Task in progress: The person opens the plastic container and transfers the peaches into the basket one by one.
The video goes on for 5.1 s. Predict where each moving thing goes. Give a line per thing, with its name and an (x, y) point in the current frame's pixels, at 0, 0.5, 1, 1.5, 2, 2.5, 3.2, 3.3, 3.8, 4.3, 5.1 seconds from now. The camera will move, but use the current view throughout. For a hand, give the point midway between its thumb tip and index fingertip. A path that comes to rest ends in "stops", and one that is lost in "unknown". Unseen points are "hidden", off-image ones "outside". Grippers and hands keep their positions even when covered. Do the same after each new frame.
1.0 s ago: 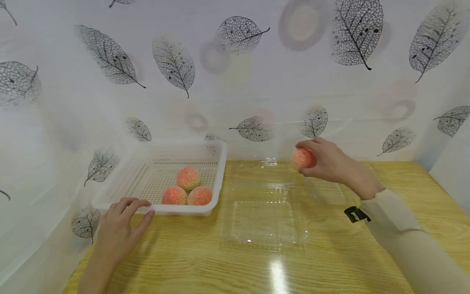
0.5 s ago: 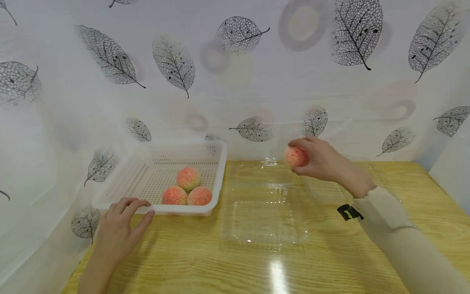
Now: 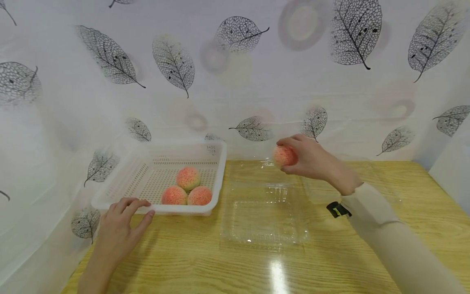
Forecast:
pink-yellow peach: (285, 157) (274, 156) (262, 156) (250, 157) (238, 157) (224, 159) (208, 161) (206, 162) (203, 168) (201, 173) (203, 175)
right hand: (281, 157) (269, 156) (257, 157) (245, 159) (234, 158) (219, 160) (204, 162) (203, 163) (200, 169) (200, 175) (199, 177)

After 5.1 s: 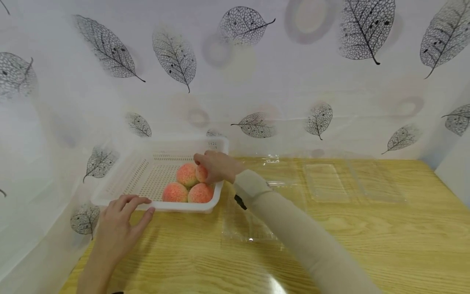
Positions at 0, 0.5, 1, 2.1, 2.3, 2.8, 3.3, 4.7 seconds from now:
right hand: (200, 174) (201, 173) (203, 175) (204, 175) (203, 174) (207, 182) (210, 186) (240, 189)

